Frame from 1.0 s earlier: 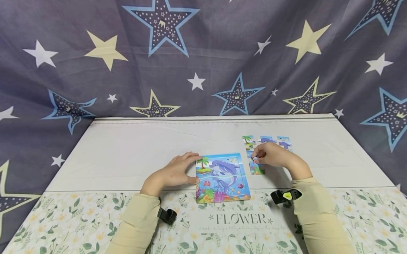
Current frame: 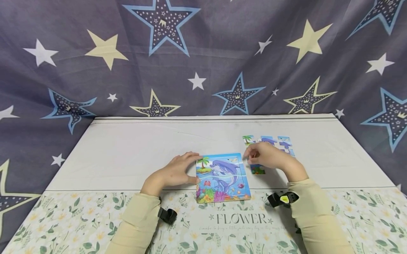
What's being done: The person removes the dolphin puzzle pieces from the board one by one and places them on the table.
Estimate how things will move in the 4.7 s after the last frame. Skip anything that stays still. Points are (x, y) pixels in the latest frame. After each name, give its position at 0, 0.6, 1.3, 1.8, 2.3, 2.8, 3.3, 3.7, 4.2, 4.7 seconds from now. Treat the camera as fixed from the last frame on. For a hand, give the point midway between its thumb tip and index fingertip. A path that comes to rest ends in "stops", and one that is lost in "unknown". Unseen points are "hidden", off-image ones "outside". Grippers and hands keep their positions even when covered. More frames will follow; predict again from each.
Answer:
right hand: (242, 159) (233, 164) (224, 173) (218, 181) (215, 187) (215, 189) (215, 189) (215, 189) (215, 187) (215, 185)

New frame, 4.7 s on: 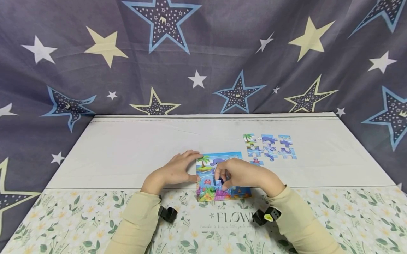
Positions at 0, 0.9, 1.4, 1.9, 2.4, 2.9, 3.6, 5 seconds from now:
puzzle piece with pink coral: (223, 188) (223, 186) (224, 182) (229, 175) (237, 169) (244, 165) (252, 160) (265, 155)
right hand: (215, 184) (216, 183) (219, 178) (225, 170) (231, 163) (237, 159) (245, 154) (260, 149)

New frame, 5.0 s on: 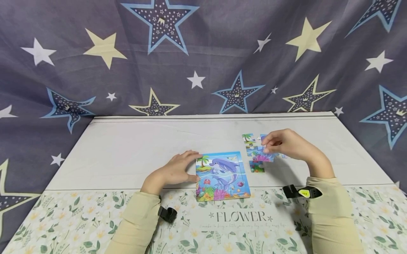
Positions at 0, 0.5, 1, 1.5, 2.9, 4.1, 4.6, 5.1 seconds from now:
puzzle piece with pink coral: (264, 155) (270, 153) (276, 153) (274, 158) (275, 166) stops
right hand: (258, 149) (263, 147) (267, 146) (266, 152) (267, 160) (252, 155) (244, 161) (239, 173)

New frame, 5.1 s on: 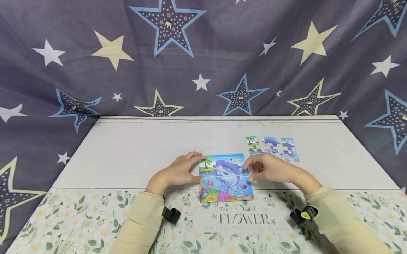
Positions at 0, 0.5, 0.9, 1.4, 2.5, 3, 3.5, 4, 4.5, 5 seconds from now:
blue puzzle piece with red fish: (244, 188) (244, 188) (243, 189) (243, 187) (244, 186) (261, 180) (279, 171) (287, 168) (296, 169) hidden
right hand: (242, 175) (237, 183) (236, 186) (236, 186) (241, 177) (255, 170) (275, 162) (284, 159) (290, 160) unknown

